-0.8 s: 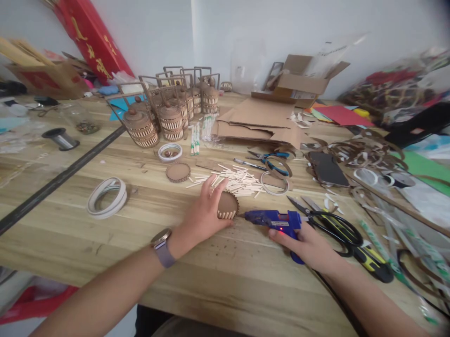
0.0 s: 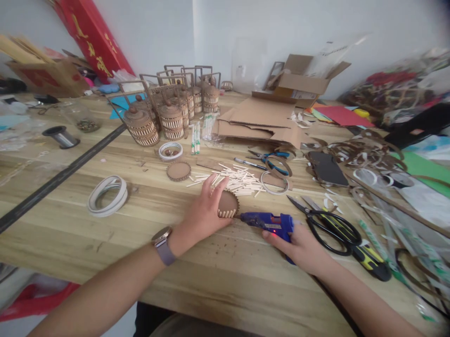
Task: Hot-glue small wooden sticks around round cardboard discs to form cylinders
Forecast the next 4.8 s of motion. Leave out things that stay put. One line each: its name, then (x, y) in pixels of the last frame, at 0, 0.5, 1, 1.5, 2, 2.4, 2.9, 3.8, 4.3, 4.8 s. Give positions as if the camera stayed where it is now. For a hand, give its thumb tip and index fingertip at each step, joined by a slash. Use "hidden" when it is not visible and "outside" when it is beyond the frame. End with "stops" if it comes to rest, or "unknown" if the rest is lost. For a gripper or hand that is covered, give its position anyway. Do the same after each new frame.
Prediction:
blue hot glue gun: (274, 224) (273, 224) (282, 216) (263, 242) (263, 241) (263, 241) (263, 241) (263, 241) (263, 241) (289, 213)
small wooden stick: hidden hidden hidden hidden (256, 190) (253, 189) (237, 214) (234, 215) hidden hidden
right hand: (261, 230)/(253, 222) (261, 230)/(252, 223) (265, 221)/(264, 222) (259, 241)/(269, 265) (258, 189)/(254, 193) (254, 193)/(254, 195) (240, 215)/(241, 216) (237, 213)/(237, 216) (276, 262)/(282, 257) (286, 237)/(286, 226)

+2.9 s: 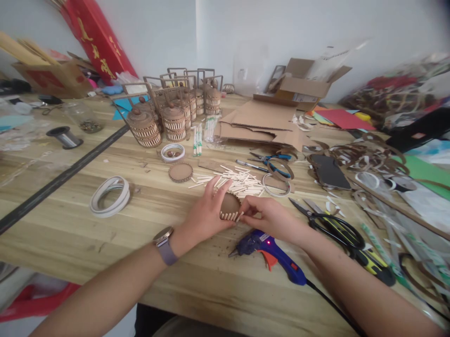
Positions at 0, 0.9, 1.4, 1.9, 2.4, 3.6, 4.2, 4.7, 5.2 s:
blue hot glue gun: (266, 244) (266, 244) (266, 244) (292, 215) (281, 222) (273, 225) (285, 217) (266, 244) (265, 244)
right hand: (242, 217)/(243, 218) (239, 215)/(239, 218) (279, 265)/(285, 260) (289, 239)/(288, 229) (264, 230)/(264, 228) (262, 232)/(254, 228) (269, 224)/(270, 233) (271, 254)/(277, 276) (251, 201)/(245, 202)

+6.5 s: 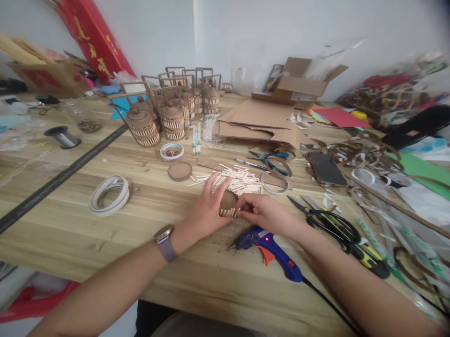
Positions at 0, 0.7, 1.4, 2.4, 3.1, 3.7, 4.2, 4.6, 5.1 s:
blue hot glue gun: (264, 240) (264, 240) (285, 229) (277, 221) (273, 223) (272, 224) (278, 234) (265, 240) (266, 243)
right hand: (238, 213)/(239, 214) (239, 215)/(237, 210) (286, 249)/(292, 245) (264, 230)/(257, 225) (262, 231)/(251, 221) (261, 230)/(252, 225) (275, 237)/(269, 250) (265, 241)/(293, 260) (260, 194)/(260, 197)

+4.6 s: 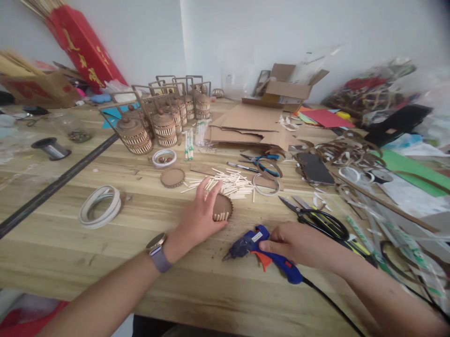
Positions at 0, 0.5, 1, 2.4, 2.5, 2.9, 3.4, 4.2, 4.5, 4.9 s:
blue hot glue gun: (257, 242) (258, 245) (258, 245) (258, 245) (258, 245) (259, 244) (273, 192) (268, 187) (275, 217) (270, 225)
small wooden stick: (254, 196) (252, 195) (235, 208) (228, 216) (228, 218) hidden hidden hidden hidden hidden
right hand: (257, 244)/(285, 261) (252, 197)/(253, 199) (235, 210)/(231, 206) (229, 218)/(226, 216) (232, 218)/(228, 206) (273, 268)/(274, 258) (273, 208)/(270, 207) (257, 202)/(255, 197) (260, 225)/(264, 233) (253, 233)/(250, 231)

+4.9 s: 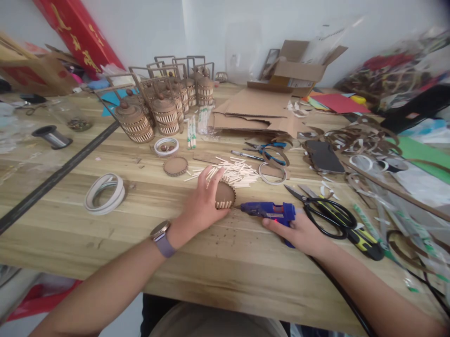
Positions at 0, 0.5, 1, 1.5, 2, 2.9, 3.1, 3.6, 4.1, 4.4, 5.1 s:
blue hot glue gun: (276, 213) (270, 214) (270, 214) (270, 214) (272, 221) (262, 222) stops
small wooden stick: hidden hidden hidden hidden hidden hidden hidden (248, 177) (236, 200) (234, 203) (232, 202)
right hand: (259, 221)/(255, 218) (257, 221)/(249, 216) (256, 221)/(248, 217) (255, 221)/(248, 218) (272, 228)/(263, 232) (250, 182)/(244, 181) (247, 179)/(246, 184) (251, 178)/(250, 181) (238, 199)/(236, 200) (237, 203)/(234, 205) (234, 202)/(233, 205)

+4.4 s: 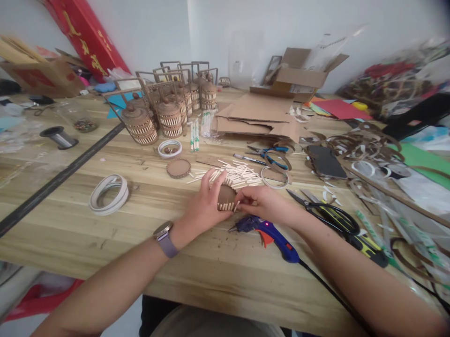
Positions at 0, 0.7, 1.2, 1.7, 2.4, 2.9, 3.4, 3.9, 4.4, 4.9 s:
blue hot glue gun: (264, 227) (264, 227) (264, 227) (287, 199) (281, 205) (272, 213) (270, 214) stops
right hand: (239, 206)/(237, 209) (237, 205)/(236, 209) (273, 226)/(288, 231) (288, 223)/(290, 212) (268, 210)/(271, 223) (260, 219)/(259, 225) (257, 218)/(250, 216) (258, 219)/(250, 215) (257, 219)/(253, 220) (256, 218)/(250, 217)

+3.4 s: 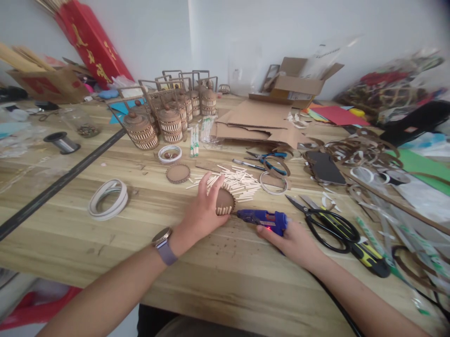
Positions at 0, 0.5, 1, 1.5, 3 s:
blue hot glue gun: (268, 220) (268, 220) (267, 221) (267, 221) (271, 236)
right hand: (256, 225)/(249, 222) (256, 225)/(249, 221) (256, 226)/(252, 226) (254, 225)/(249, 223) (270, 222)/(281, 229)

